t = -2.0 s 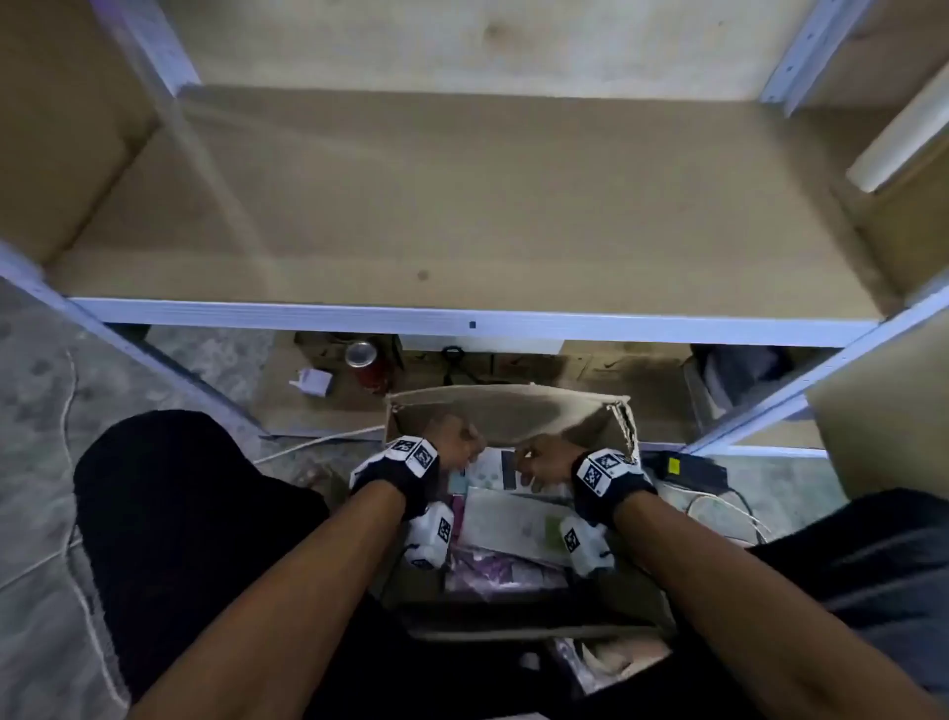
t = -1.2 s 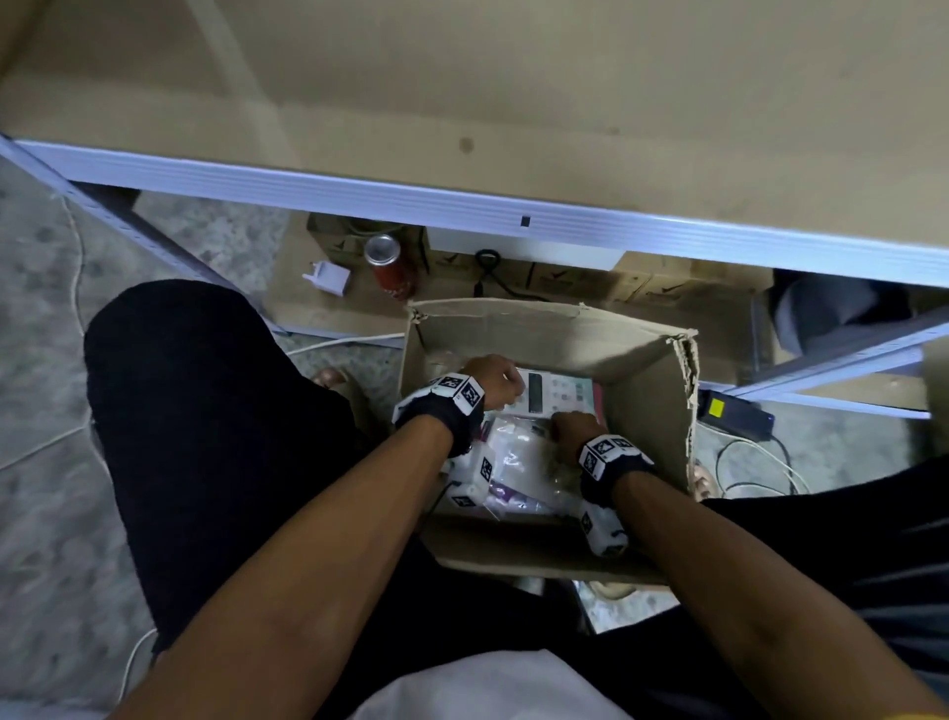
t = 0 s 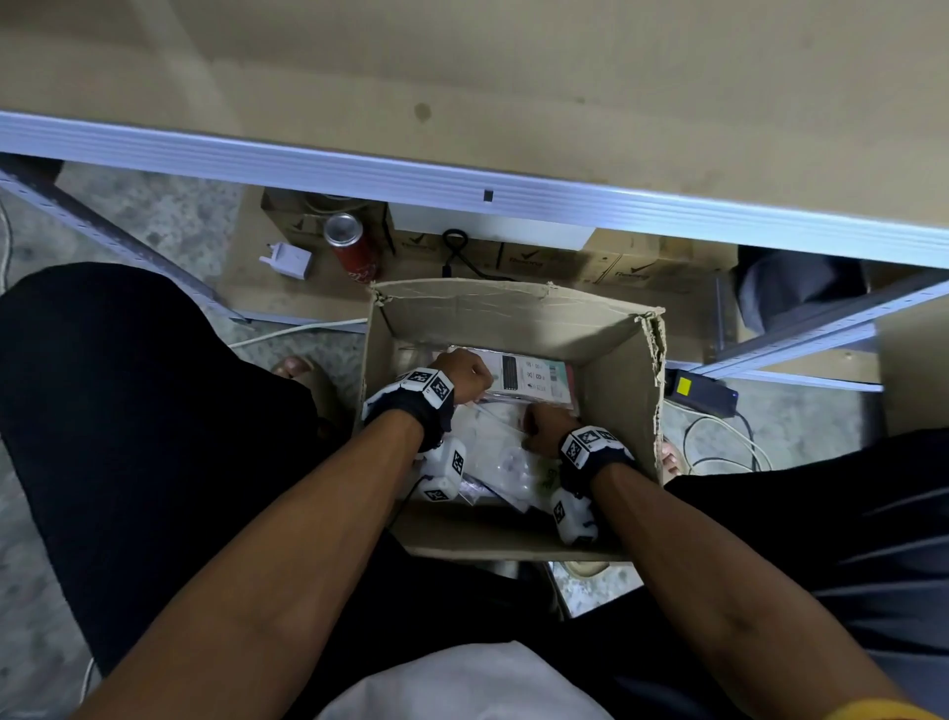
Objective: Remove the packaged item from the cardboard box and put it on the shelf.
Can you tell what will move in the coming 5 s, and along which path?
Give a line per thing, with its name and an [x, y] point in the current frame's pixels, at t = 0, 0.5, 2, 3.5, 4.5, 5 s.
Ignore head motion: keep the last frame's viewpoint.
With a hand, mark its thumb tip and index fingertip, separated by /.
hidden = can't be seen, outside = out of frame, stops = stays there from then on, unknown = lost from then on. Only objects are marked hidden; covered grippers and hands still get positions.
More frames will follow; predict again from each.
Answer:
teal and white packet bunch: [517, 376] [517, 376] [513, 383] [483, 379] outside outside
cream green-label packet bunch with pink backing: [501, 457] [502, 460] [513, 429] [510, 448] [632, 186] [498, 31]
left hand: [488, 378]/[488, 391] [468, 379]/[466, 385] [483, 402]/[476, 347] [487, 356]/[493, 357] outside/[312, 20] outside
right hand: [530, 442]/[532, 430] [517, 443]/[521, 436] [541, 455]/[533, 439] [553, 393]/[539, 391] [711, 182]/[736, 183] [553, 44]/[556, 58]

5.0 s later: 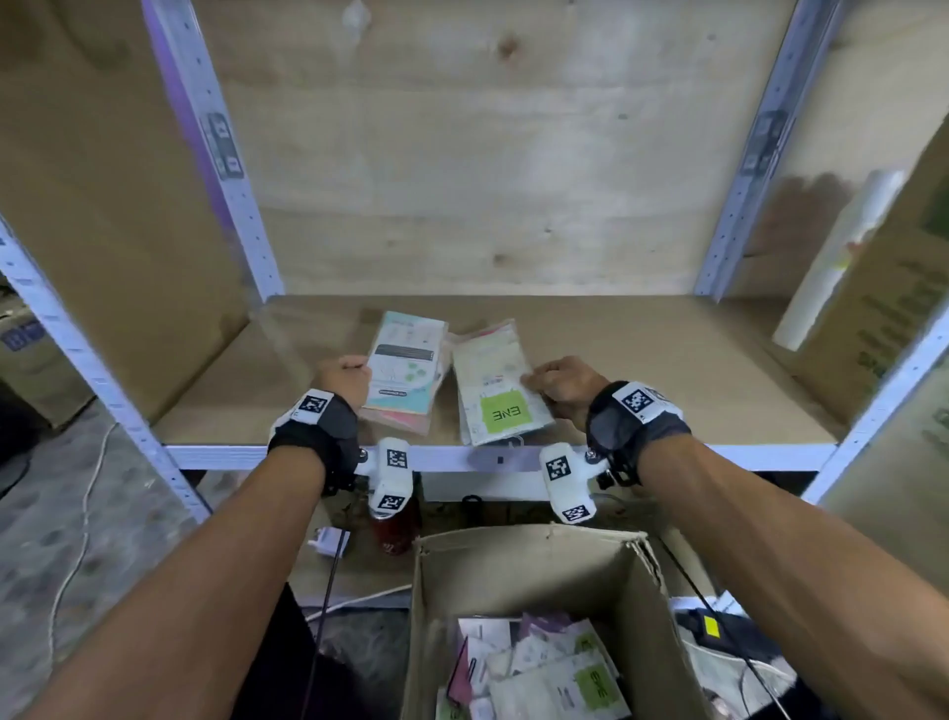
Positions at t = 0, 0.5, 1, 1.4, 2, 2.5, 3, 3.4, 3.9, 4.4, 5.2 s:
teal and white packet bunch: [405, 365] [343, 337] [305, 324] [303, 320] [302, 349] stops
cream green-label packet bunch with pink backing: [495, 383] [399, 337] [359, 322] [354, 323] [364, 348] stops
cream green-label packet bunch with purple backing: [560, 692] [560, 692] [560, 692] [560, 692] [560, 692] [560, 692] [560, 692] [560, 692] [540, 717] outside [535, 699]
left hand: [362, 373]/[364, 364] [304, 345]/[314, 336] [277, 337]/[282, 335] [301, 320]/[287, 316] [456, 388]/[456, 399] [528, 549]/[528, 560] [510, 634]/[501, 651] [506, 634]/[499, 649] [495, 646]/[500, 654] [483, 644]/[478, 658] [502, 661]/[498, 656]
right hand: [521, 383]/[524, 388] [419, 341]/[428, 338] [382, 342]/[381, 339] [389, 347]/[390, 345] [516, 449]/[502, 443] [581, 577]/[579, 583] [550, 629]/[546, 638] [550, 662]/[543, 649] [565, 678]/[555, 649] [527, 668]/[503, 665] [548, 705]/[544, 694]

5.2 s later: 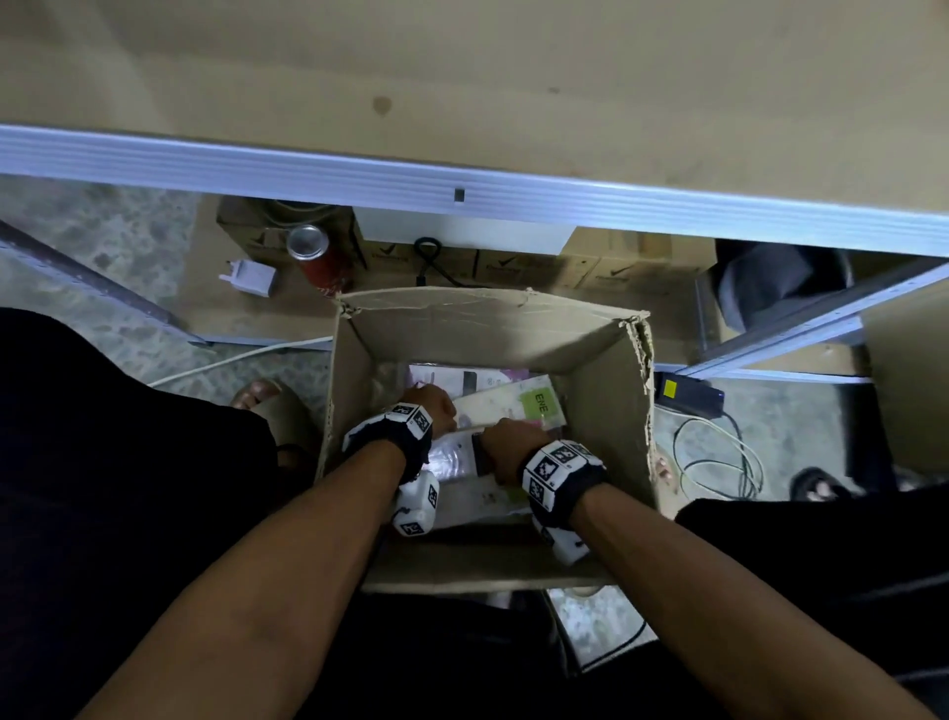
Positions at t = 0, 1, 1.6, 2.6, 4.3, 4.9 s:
pink and white packet bunch: [467, 382] [468, 383] [469, 401] [440, 281] outside outside
cream green-label packet bunch with purple backing: [482, 453] [500, 435] [497, 425] [545, 400] outside outside
left hand: [453, 418]/[450, 409] [464, 410]/[465, 409] [459, 382]/[466, 398] [461, 200]/[423, 189] outside outside
right hand: [495, 459]/[492, 447] [508, 474]/[502, 461] [500, 454]/[494, 436] [614, 314]/[601, 287] outside outside

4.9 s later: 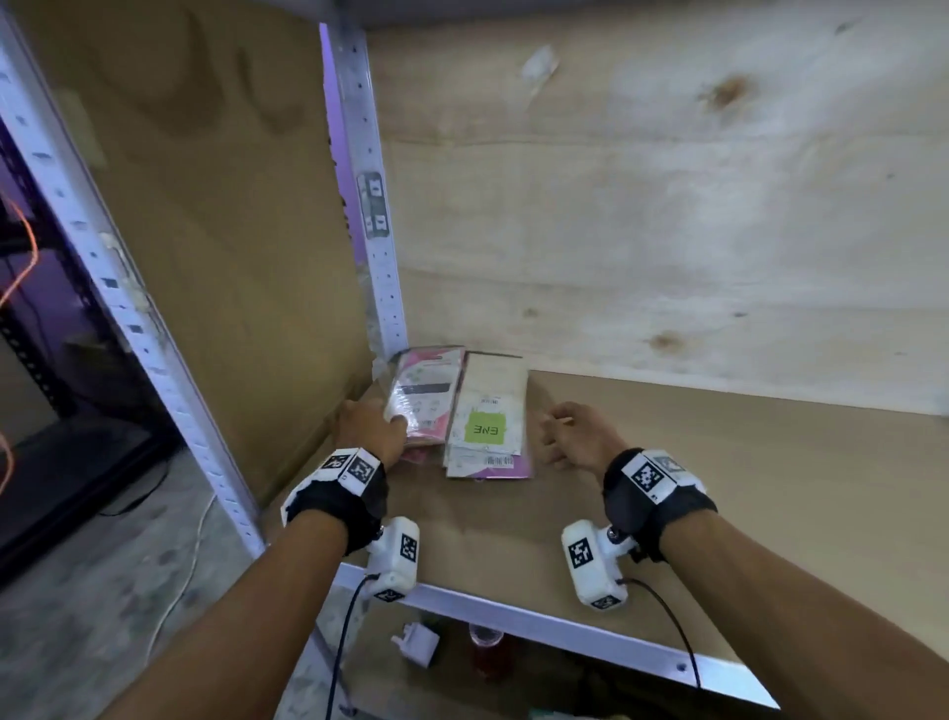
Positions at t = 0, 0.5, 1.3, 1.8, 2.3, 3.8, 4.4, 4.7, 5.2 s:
pink and white packet bunch: [426, 393] [424, 426] stops
left hand: [397, 413]/[390, 411] [572, 573]/[577, 573] outside outside outside outside outside outside outside
right hand: [540, 416]/[539, 423] [677, 629]/[691, 656] outside outside outside outside outside outside outside

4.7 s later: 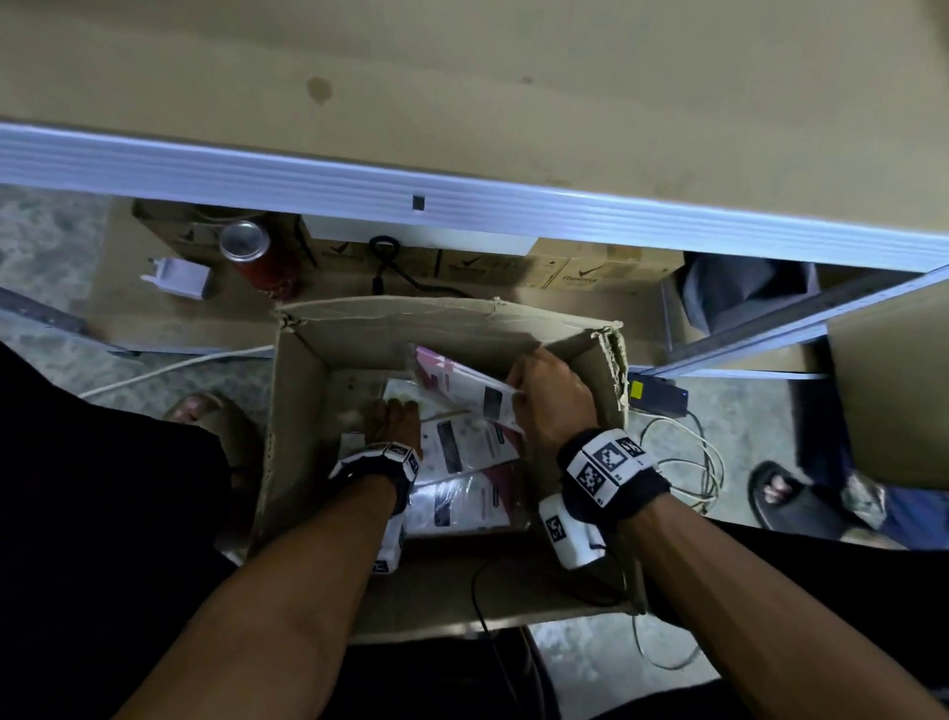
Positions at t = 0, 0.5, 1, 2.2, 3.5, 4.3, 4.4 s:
pink and white black-stripe packet bunch: [457, 448] [459, 470] [449, 510] [459, 527] outside outside outside
pink and white black-stripe packet bunch: [474, 392] [472, 400] [466, 414] [527, 460] outside outside outside
left hand: [414, 440]/[409, 402] [414, 455]/[419, 451] [413, 473]/[419, 475] [419, 427]/[433, 436] outside outside outside
right hand: [523, 389]/[515, 383] [521, 393]/[512, 386] [512, 407]/[503, 398] [558, 377]/[531, 372] outside outside outside

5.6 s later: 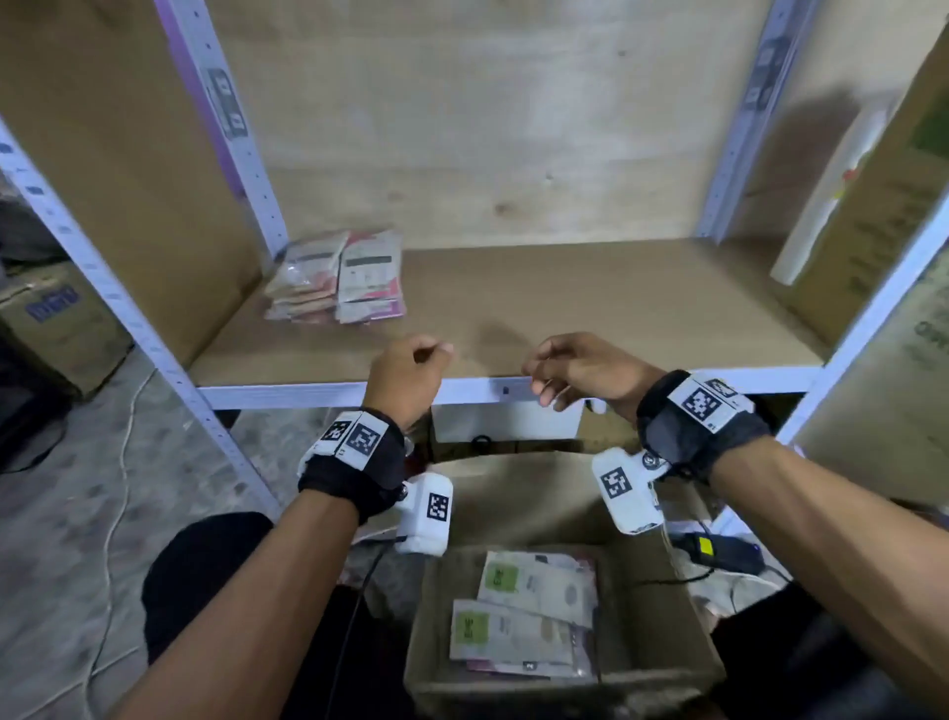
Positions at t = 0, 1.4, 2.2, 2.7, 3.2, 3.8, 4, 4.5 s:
white green-label packet bunch: [513, 635] [513, 635] [513, 635] [513, 635] [527, 636] [532, 650] [533, 651] [537, 672]
left hand: [450, 349]/[450, 364] [509, 566]/[507, 577] [511, 577]/[509, 597] [512, 581]/[510, 593] [509, 603]/[505, 615] [498, 621]/[491, 602] [503, 621]/[503, 594] [505, 645]/[505, 630]
right hand: [533, 372]/[532, 375] [547, 557]/[550, 560] [561, 597]/[556, 566] [559, 581]/[550, 550] [571, 576]/[566, 558] [582, 567]/[576, 562] [578, 569]/[573, 567] [586, 584]/[578, 572]

